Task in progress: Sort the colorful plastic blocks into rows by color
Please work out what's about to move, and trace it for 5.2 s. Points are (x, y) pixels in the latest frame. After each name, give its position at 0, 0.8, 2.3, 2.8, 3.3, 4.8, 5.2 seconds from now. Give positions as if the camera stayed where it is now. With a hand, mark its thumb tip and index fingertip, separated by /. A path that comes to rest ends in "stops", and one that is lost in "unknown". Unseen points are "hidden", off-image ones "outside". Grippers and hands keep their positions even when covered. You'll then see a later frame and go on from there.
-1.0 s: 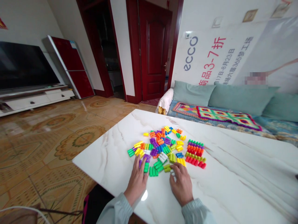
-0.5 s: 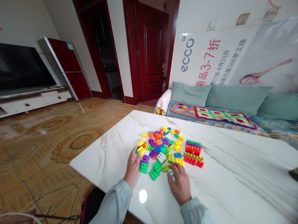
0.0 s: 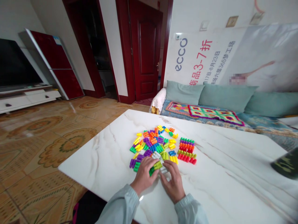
white plastic block: (164, 170) (164, 170) (165, 169) (163, 169) (163, 169) (182, 162) (183, 161)
left hand: (157, 169)/(160, 160) (154, 168)/(154, 154) (151, 168)/(156, 159) stops
right hand: (163, 172)/(163, 164) (162, 172)/(162, 167) (163, 170)/(165, 168) (164, 170)/(162, 167) (164, 170)/(162, 167) (185, 162)/(184, 160) (186, 162)/(185, 160)

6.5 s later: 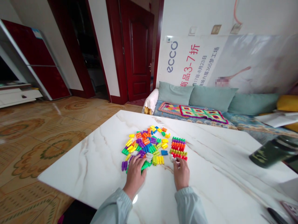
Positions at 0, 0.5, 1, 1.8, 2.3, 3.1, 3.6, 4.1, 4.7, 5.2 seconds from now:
white plastic block: (149, 157) (149, 157) (148, 154) (160, 176) (179, 175) (182, 162) (182, 163) (180, 162) stops
white plastic block: hidden hidden hidden hidden hidden hidden hidden (135, 154) (156, 164) (163, 174)
left hand: (144, 168)/(148, 159) (143, 168)/(148, 159) (143, 168)/(147, 158) (143, 167)/(148, 160) (143, 167)/(147, 161) (143, 167)/(147, 161) (146, 167)/(148, 161) (131, 156)/(138, 150) (155, 166)/(156, 160) (161, 176)/(162, 173)
right hand: (176, 160)/(175, 159) (177, 161)/(176, 158) (152, 156)/(149, 150) (165, 182)/(161, 175) (177, 173)/(178, 172) (185, 162)/(185, 162) (179, 164)/(180, 163) (166, 169)/(165, 172) (162, 174)/(161, 168) (164, 174)/(162, 173)

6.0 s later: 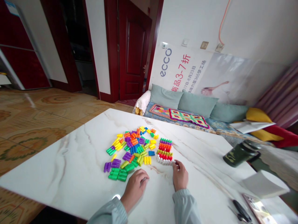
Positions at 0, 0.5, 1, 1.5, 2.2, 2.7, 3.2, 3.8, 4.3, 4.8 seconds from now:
blue plastic block: (134, 149) (134, 149) (134, 149) (134, 149) hidden hidden (135, 144) (145, 169) (134, 162) (140, 177)
green plastic block: (140, 149) (140, 149) (140, 149) (140, 149) (140, 149) (140, 149) (139, 150) (152, 168) (152, 168) (147, 167)
left hand: (146, 179)/(150, 180) (146, 180)/(150, 181) (145, 180)/(150, 181) (146, 180)/(150, 181) (138, 152)/(144, 147) (132, 153)/(143, 147) (134, 152)/(138, 148) (144, 174)/(151, 163) (137, 165)/(137, 159) (147, 172)/(143, 167)
right hand: (175, 163)/(174, 161) (173, 163)/(173, 161) (175, 162)/(176, 160) (148, 166)/(147, 168) (150, 166)/(147, 169) (150, 166)/(147, 169) (150, 166)/(147, 169) (150, 166)/(149, 163) (152, 165)/(150, 164) (148, 169)/(147, 165)

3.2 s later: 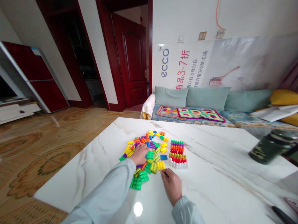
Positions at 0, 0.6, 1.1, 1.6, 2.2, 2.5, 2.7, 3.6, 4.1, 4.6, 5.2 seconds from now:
blue plastic block: (146, 149) (158, 175) (146, 168) (154, 183) (134, 160) (133, 159) (149, 165) (174, 167) stops
green plastic block: (150, 155) (164, 173) (164, 173) (157, 173) (139, 155) (132, 157) stops
left hand: (145, 158)/(149, 153) (158, 180)/(163, 168) (150, 171)/(149, 164) (160, 178)/(156, 173) (140, 158)/(139, 158) (132, 150)/(136, 151) (137, 156)/(149, 156) (159, 184)/(162, 177) (158, 182)/(161, 177) (144, 161)/(148, 155) (146, 161)/(151, 152)
right hand: (163, 171)/(161, 175) (163, 171)/(161, 168) (164, 170)/(163, 168) (161, 175)/(160, 170) (160, 173)/(158, 169) (159, 174)/(157, 169) (159, 175)/(157, 170) (177, 170)/(176, 166) (177, 169)/(177, 167) (164, 178)/(164, 181) (164, 178)/(164, 182)

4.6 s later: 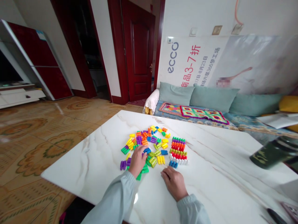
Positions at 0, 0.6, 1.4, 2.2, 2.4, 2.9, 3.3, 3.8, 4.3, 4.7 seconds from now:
blue plastic block: (147, 151) (150, 151) (161, 175) (183, 168) stops
left hand: (145, 155)/(149, 149) (147, 155)/(152, 147) (158, 178)/(163, 176) (158, 178)/(161, 171) (158, 177)/(161, 171) (158, 178)/(161, 172) (158, 175)/(161, 170) (158, 176)/(162, 173) (144, 140)/(146, 139) (148, 147)/(147, 138)
right hand: (164, 172)/(163, 175) (164, 172)/(163, 176) (164, 176)/(161, 172) (189, 169)/(187, 165) (187, 168)/(186, 165) (186, 168)/(187, 164) (162, 170)/(160, 168) (162, 171)/(158, 171) stops

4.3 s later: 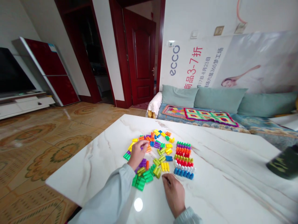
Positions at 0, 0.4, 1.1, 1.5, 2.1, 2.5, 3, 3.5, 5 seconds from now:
left hand: (146, 144)/(149, 143) (150, 152)/(150, 142) (151, 146)/(155, 141) (158, 141)/(158, 136) (155, 141)/(159, 138) (153, 140)/(158, 140) (153, 141)/(158, 139) (151, 136)/(153, 137) (152, 150)/(152, 143)

